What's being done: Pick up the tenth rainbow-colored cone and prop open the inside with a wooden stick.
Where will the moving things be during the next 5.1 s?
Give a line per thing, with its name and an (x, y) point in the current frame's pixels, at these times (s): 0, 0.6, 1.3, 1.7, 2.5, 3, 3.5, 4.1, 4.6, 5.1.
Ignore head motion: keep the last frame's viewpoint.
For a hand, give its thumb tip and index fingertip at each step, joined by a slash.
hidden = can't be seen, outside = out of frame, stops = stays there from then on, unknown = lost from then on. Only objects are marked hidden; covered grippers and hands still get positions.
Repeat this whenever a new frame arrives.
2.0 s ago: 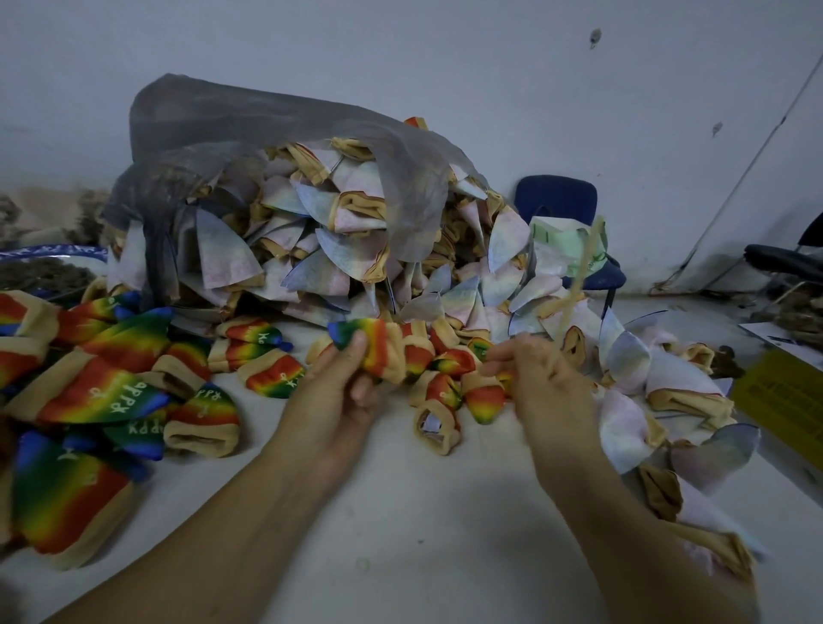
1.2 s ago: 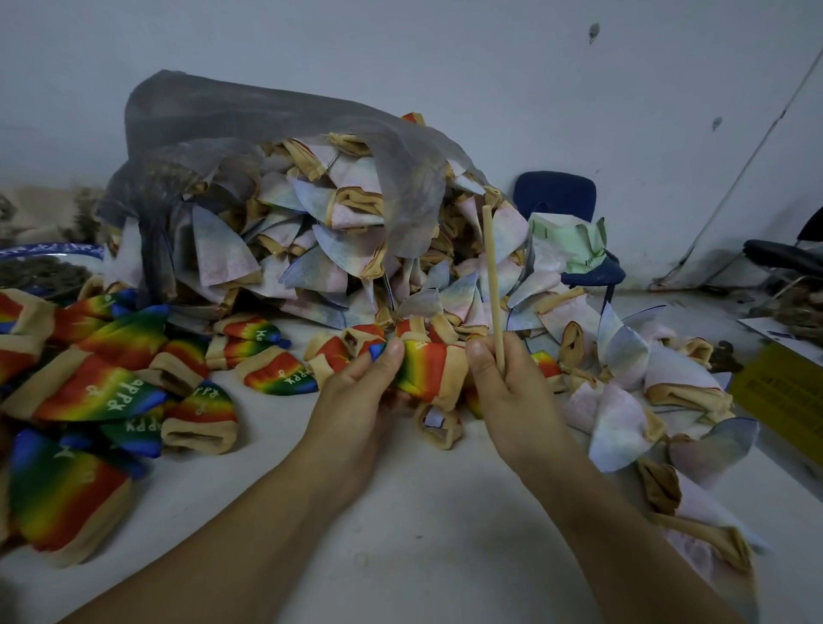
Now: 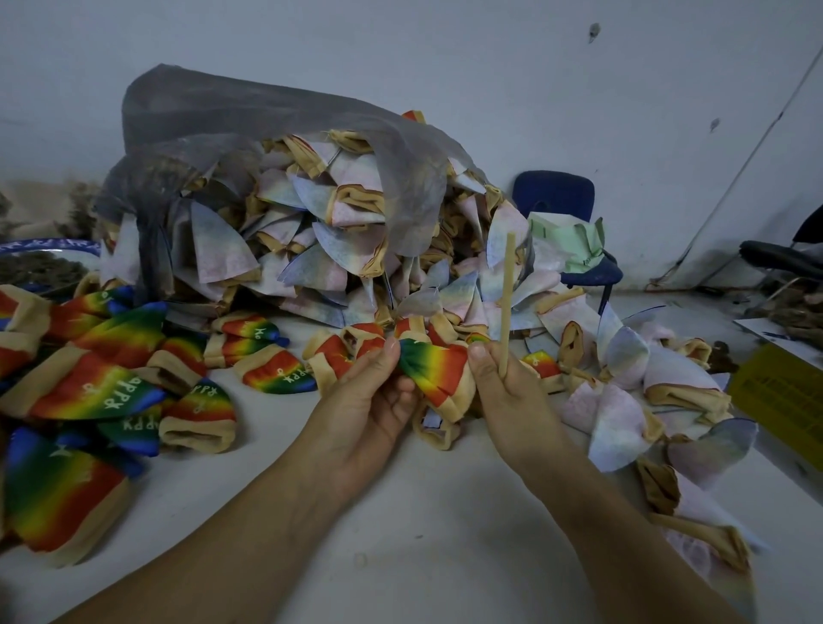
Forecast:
wooden stick: (507, 309) (495, 320) (427, 357) (544, 296) (491, 311) (495, 312) (440, 312) (425, 367) (438, 379) (435, 374)
rainbow fabric cone: (436, 373) (440, 379) (420, 368) (460, 363) (435, 393) (444, 404) (373, 360) (338, 351) (385, 359) (384, 357)
left hand: (406, 346)/(415, 347) (407, 343)/(405, 393) (417, 354)/(441, 375) (444, 369)/(450, 347) (430, 350)/(440, 353) (441, 358)/(448, 348) (340, 318)/(357, 323) (308, 323)/(325, 323) (363, 317)/(408, 344) (369, 318)/(372, 388)
right hand: (477, 344)/(457, 374) (477, 348)/(465, 380) (419, 379)/(418, 378) (472, 342)/(465, 352) (440, 356)/(441, 372) (444, 356)/(447, 369) (460, 356)/(450, 377) (480, 371)/(461, 365) (453, 384)/(441, 389) (446, 378)/(434, 408)

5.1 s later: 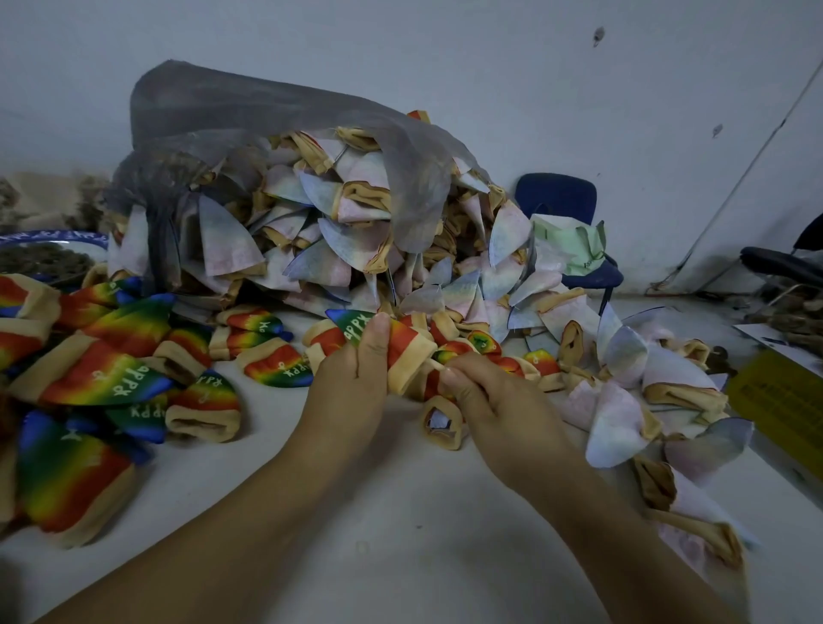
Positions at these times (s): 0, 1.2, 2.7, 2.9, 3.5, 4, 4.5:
wooden stick: (437, 367) (428, 357) (488, 299) (487, 298) (482, 316) (491, 300) (434, 309)
rainbow fabric cone: (390, 346) (223, 325) stops
rainbow fabric cone: (444, 422) (444, 422) (441, 363) (443, 368) (436, 371) (423, 378) (425, 362)
left hand: (373, 311)/(375, 379) (413, 346)/(432, 371) (421, 352)/(431, 336) (425, 352)/(434, 351) (407, 343)/(417, 350) (438, 378)/(414, 383) (409, 339)/(423, 348)
right hand: (448, 371)/(435, 400) (445, 381)/(451, 402) (453, 350)/(453, 357) (456, 349)/(454, 357) (454, 345)/(450, 366) (478, 340)/(474, 384) (460, 356)/(450, 389)

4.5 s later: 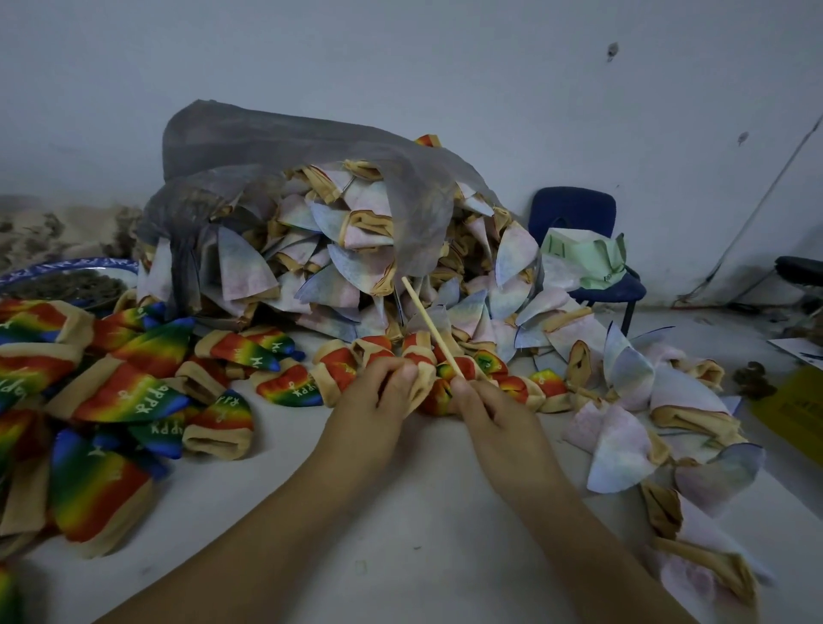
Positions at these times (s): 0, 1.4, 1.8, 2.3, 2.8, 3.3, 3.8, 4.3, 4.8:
wooden stick: (436, 332) (492, 319) (461, 328) (492, 316) (495, 331) (510, 326) (474, 302) (490, 313) (449, 324)
rainbow fabric cone: (423, 385) hidden (418, 428) stops
rainbow fabric cone: (336, 371) (446, 382) (423, 375) (444, 388) (444, 386) (448, 380) (420, 374) (418, 380) (426, 382)
left hand: (411, 361)/(425, 369) (443, 411)/(443, 409) (414, 376)/(435, 368) (438, 376)/(460, 376) (433, 376)/(445, 386) (431, 376)/(445, 376) (398, 374)/(416, 371) (390, 355)/(413, 359) (406, 354)/(427, 373)
right hand: (460, 378)/(452, 410) (467, 368)/(453, 390) (436, 383)/(436, 389) (461, 372)/(460, 385) (462, 366)/(448, 366) (474, 358)/(462, 369) (450, 365)/(435, 370) (452, 360)/(440, 371) (434, 378)/(435, 388)

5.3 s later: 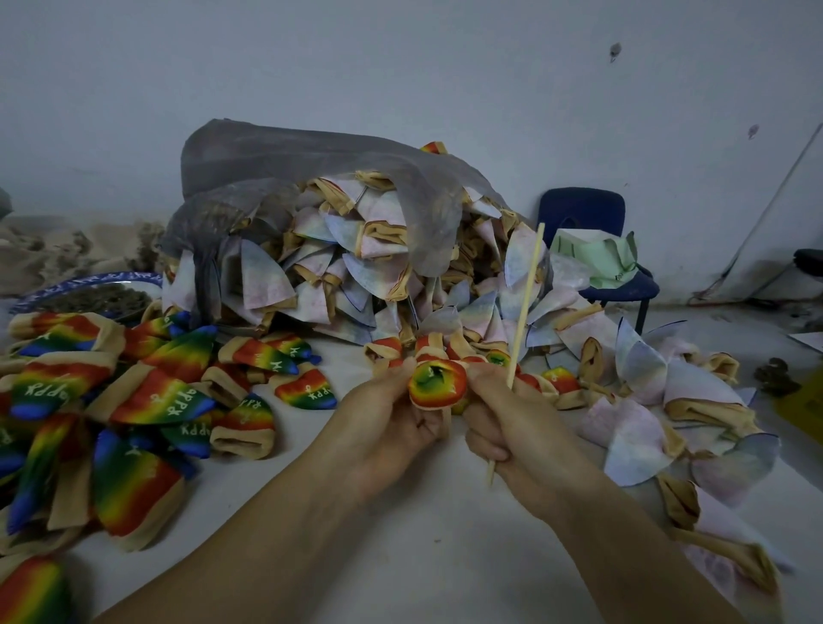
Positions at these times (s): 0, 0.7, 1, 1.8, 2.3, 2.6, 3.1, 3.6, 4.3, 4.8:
wooden stick: (522, 328) (425, 329) (393, 378) (392, 406) (393, 389) (391, 398) (388, 390) (399, 400) (400, 404) (411, 388)
rainbow fabric cone: (437, 383) (363, 364) (337, 360) (357, 379) (327, 354) (327, 356) (315, 343) (346, 344) (339, 354) (348, 343)
left hand: (419, 357)/(438, 356) (355, 313)/(381, 338) (342, 315)/(362, 319) (350, 320)/(360, 343) (350, 319)/(366, 350) (367, 323)/(363, 368) (341, 303)/(374, 338) (368, 316)/(406, 366) (377, 330)/(398, 392) (340, 320)/(403, 350)
right hand: (467, 368)/(470, 387) (459, 377)/(446, 407) (452, 403)/(467, 434) (408, 416)/(409, 444) (430, 414)/(441, 437) (419, 417)/(429, 440) (416, 413)/(405, 425) (415, 414)/(408, 450) (405, 419)/(387, 434) (427, 405)/(416, 436)

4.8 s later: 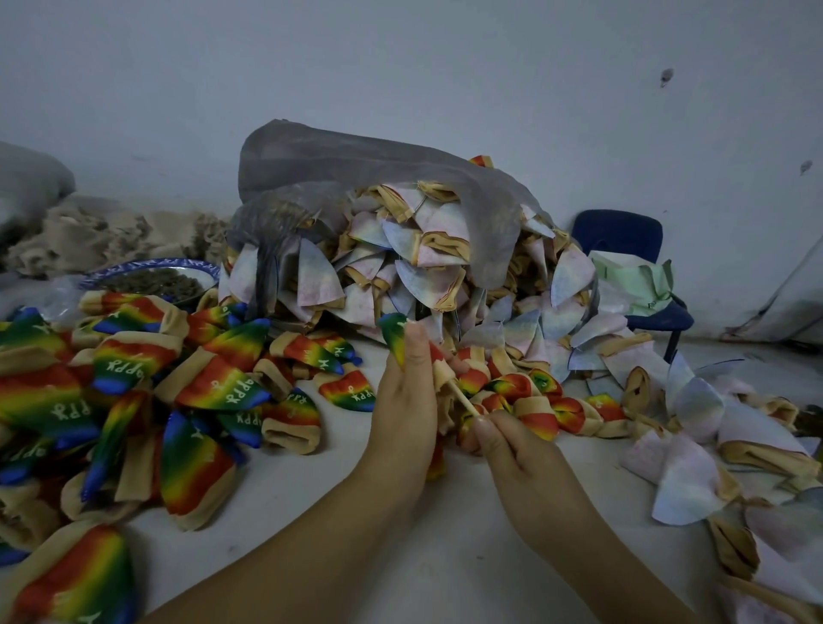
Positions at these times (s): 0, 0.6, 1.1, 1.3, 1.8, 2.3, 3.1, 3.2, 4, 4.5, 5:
wooden stick: (464, 400) (463, 407) (469, 406) (487, 402) (493, 406) (505, 405) (504, 398) (513, 393) (533, 366) (440, 439) (603, 345)
rainbow fabric cone: (411, 350) (422, 359) (439, 364) (445, 367) (455, 366) (454, 376) (457, 384) (466, 377) (421, 357) (462, 379) (505, 392)
left hand: (415, 328)/(458, 361) (418, 340)/(452, 413) (425, 350)/(448, 408) (451, 356)/(480, 420) (466, 356)/(482, 415) (482, 372)/(481, 413) (465, 367)/(464, 396) (474, 373)/(470, 375) (422, 350)/(420, 369) (458, 379)/(464, 408) (493, 375)/(487, 355)
right hand: (482, 418)/(465, 448) (477, 419)/(460, 461) (476, 412)/(470, 456) (501, 414)/(489, 439) (504, 414)/(494, 444) (513, 408)/(507, 437) (515, 402)/(503, 404) (525, 399)/(514, 396) (549, 391)/(549, 405) (472, 413)/(470, 413) (537, 380)/(504, 383)

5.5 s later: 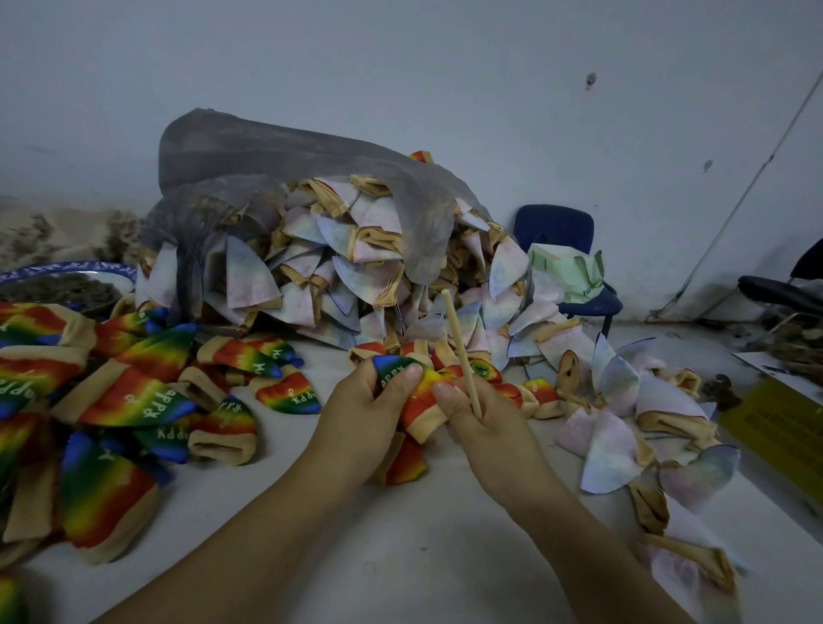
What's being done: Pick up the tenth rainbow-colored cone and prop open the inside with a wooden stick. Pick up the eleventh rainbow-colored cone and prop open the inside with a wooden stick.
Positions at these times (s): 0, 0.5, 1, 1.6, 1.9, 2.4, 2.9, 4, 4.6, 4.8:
wooden stick: (463, 356) (480, 348) (464, 353) (531, 337) (469, 342) (461, 341) (489, 326) (448, 326) (442, 326) (472, 322)
rainbow fabric cone: (415, 394) (420, 394) (417, 382) (356, 351) (202, 344) stops
rainbow fabric cone: (249, 277) (249, 277) (249, 277) (249, 277) (249, 277) (243, 274) (397, 350) (415, 388) (416, 402) (419, 408)
left hand: (411, 359)/(413, 361) (408, 353)/(408, 397) (387, 344)/(421, 383) (324, 323)/(349, 368) (261, 338)/(318, 343) (315, 302)/(282, 293) (376, 360)/(374, 331) (395, 374)/(417, 372) (394, 372)/(415, 358) (410, 369)/(419, 355)
right hand: (443, 385)/(441, 417) (437, 380)/(428, 416) (419, 391)/(417, 442) (487, 368)/(456, 420) (459, 385)/(441, 423) (458, 388)/(446, 425) (461, 374)/(438, 399) (435, 377)/(428, 394) (427, 386)/(413, 380) (435, 383)/(420, 394)

